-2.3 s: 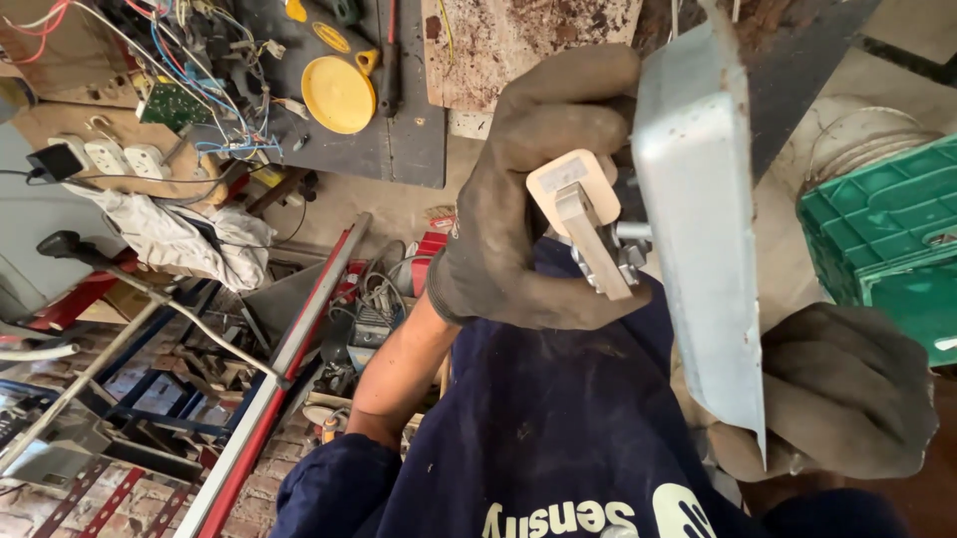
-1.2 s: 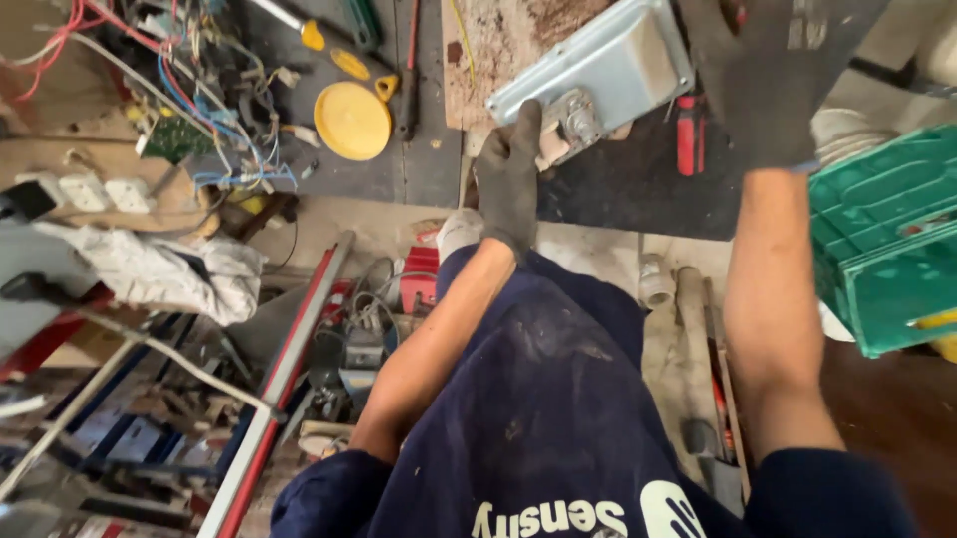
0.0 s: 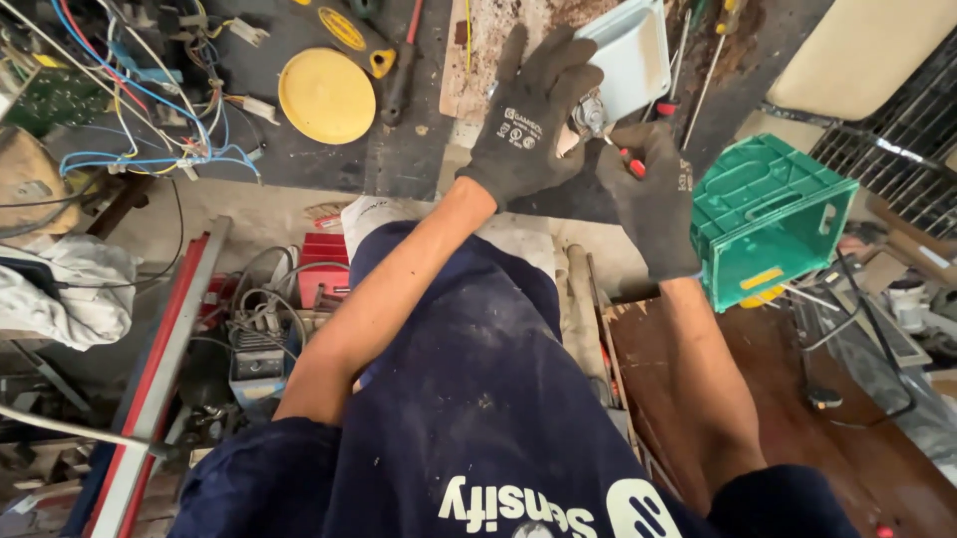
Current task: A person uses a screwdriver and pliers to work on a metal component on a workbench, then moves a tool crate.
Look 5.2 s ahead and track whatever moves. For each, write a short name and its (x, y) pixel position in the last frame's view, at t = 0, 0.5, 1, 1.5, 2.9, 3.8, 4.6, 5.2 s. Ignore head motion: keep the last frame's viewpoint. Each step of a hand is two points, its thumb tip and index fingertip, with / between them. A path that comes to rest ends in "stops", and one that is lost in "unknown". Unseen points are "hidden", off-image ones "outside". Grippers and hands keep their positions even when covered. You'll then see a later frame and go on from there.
silver metal housing with bracket: (616, 69) (613, 59) (614, 52) (624, 56) (574, 35) (606, 50) (618, 47) (610, 64)
stubby red screwdriver: (631, 161) (628, 146) (626, 140) (625, 134) (620, 140) hidden (573, 181) (618, 162)
left hand: (587, 129)/(598, 73) (605, 136)/(594, 73) (589, 133)/(594, 71) (622, 138)/(610, 85) (510, 24)/(507, 56) (581, 99)/(595, 67) (593, 114)/(597, 29) (575, 124)/(582, 73)
right hand: (612, 155)/(615, 154) (607, 146)/(609, 155) (608, 140)/(623, 155) (603, 146)/(602, 139) (603, 133)/(611, 156) (602, 155)/(574, 167) (576, 165)/(606, 187) (594, 166)/(592, 164)

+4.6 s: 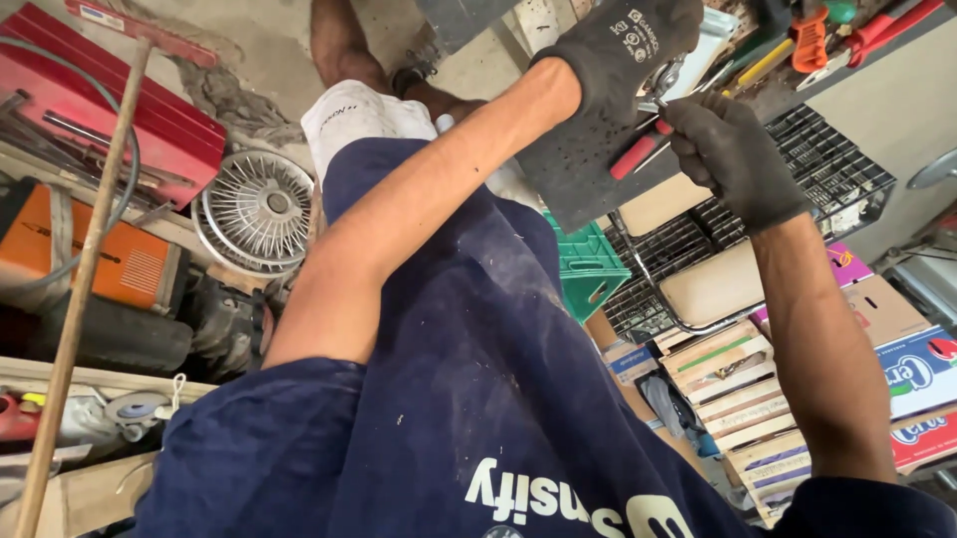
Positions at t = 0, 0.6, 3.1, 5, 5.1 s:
silver metal housing with bracket: (694, 48) (698, 52) (688, 44) (697, 63) (698, 69)
stubby red screwdriver: (662, 124) (694, 134) hidden hidden hidden
left hand: (622, 93)/(693, 18) (621, 89)/(677, 42) (641, 0)/(636, 15) (647, 136)/(680, 57) (658, 122)/(671, 59)
right hand: (673, 110)/(702, 145) (676, 124)/(667, 123) (660, 127)/(680, 143) (700, 158)/(683, 184) (660, 187)/(649, 197)

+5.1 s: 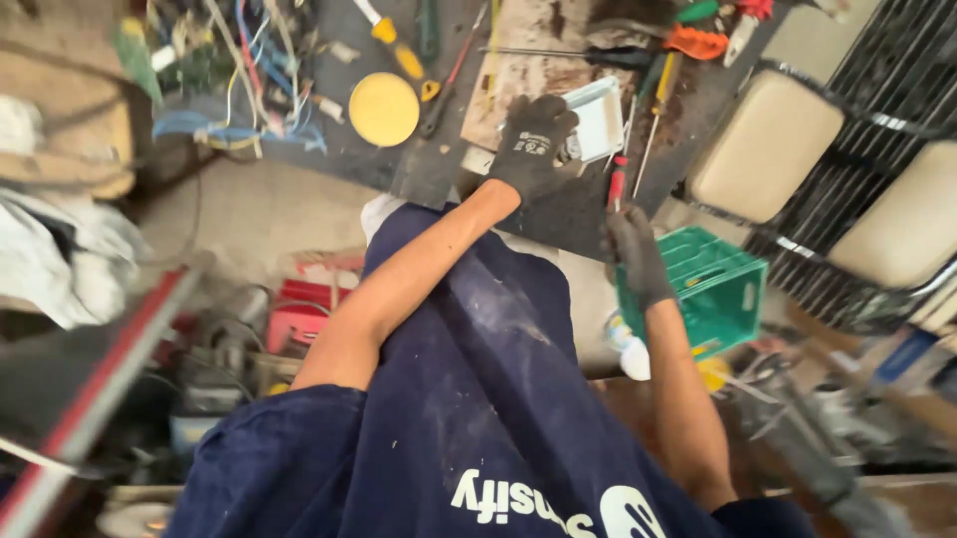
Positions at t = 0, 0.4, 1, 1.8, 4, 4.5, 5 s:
silver metal housing with bracket: (589, 123) (577, 118) (581, 121) (547, 123) (689, 220) stops
green plastic tool crate: (700, 294) (700, 294) (700, 294) (700, 294) (741, 323) (718, 315) (721, 319)
black-handled screwdriver: hidden hidden hidden hidden (694, 371) (683, 331) (695, 286)
left hand: (584, 168)/(569, 128) (568, 147)/(561, 117) (566, 135)/(557, 107) (545, 160)/(531, 106) (733, 272)/(723, 258) (695, 254)/(713, 261) (699, 263)/(716, 262)
right hand: (609, 207)/(610, 216) (580, 209)/(586, 184) (616, 209)/(616, 199) (603, 290)/(605, 283) (733, 376)/(724, 387) (725, 347)/(725, 347) (735, 357)/(738, 357)

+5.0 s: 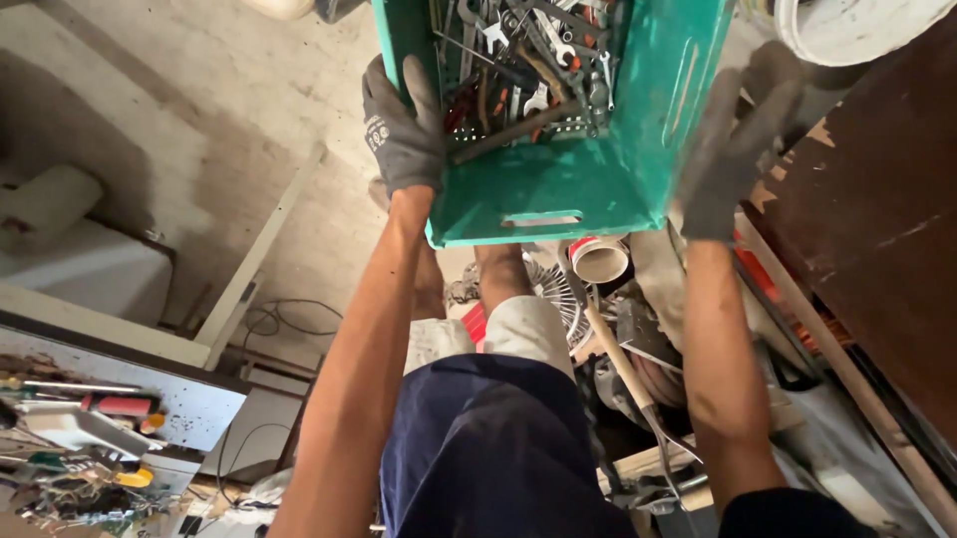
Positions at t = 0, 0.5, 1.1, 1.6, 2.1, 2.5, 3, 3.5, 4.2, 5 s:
green plastic tool crate: (546, 108) (535, 116) (544, 121) (553, 119) (556, 115) (555, 116) (552, 114) (560, 107) (561, 106) (458, 117)
yellow-handled screwdriver: hidden hidden hidden hidden hidden hidden hidden hidden (607, 81) (96, 507)
left hand: (412, 89)/(403, 62) (406, 82)/(381, 65) (410, 87)/(375, 60) (415, 94)/(393, 68) (419, 88)/(391, 59) (417, 88)/(399, 67) (413, 89)/(396, 65) (412, 96)/(393, 72) (429, 80)/(404, 53) outside
right hand: (727, 74)/(748, 54) (682, 54)/(695, 48) (686, 56)/(698, 39) (687, 70)/(712, 52) (691, 55)/(727, 40) (693, 66)/(724, 42) (673, 49)/(721, 44) (478, 36)/(473, 10) (647, 82)/(659, 57) (185, 420)/(193, 423)

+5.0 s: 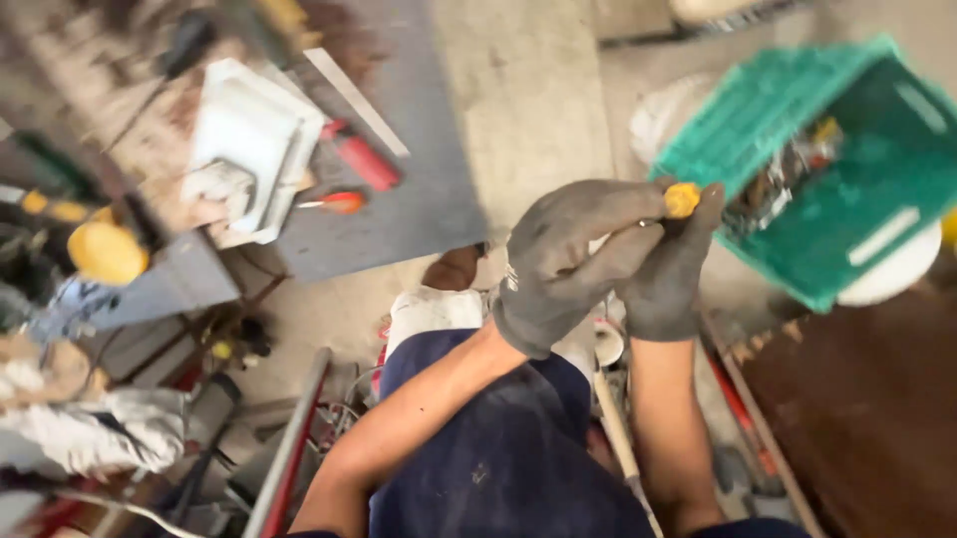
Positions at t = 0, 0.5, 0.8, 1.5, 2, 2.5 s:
silver metal housing with bracket: (251, 152) (251, 152) (251, 152) (248, 132) (246, 132) (269, 129)
yellow-handled screwdriver: (677, 202) (412, 248) (261, 196) (238, 184) (209, 198) (188, 231)
left hand: (653, 227)/(665, 205) (317, 240)/(325, 223) (278, 192)/(190, 204) (284, 139)/(216, 140) (300, 155)/(229, 137) (307, 142)/(260, 119)
right hand: (719, 193)/(671, 205) (425, 270)/(401, 230) (286, 211)/(242, 188) (256, 194)/(231, 184) (213, 221)/(224, 190) (185, 250)/(208, 220)

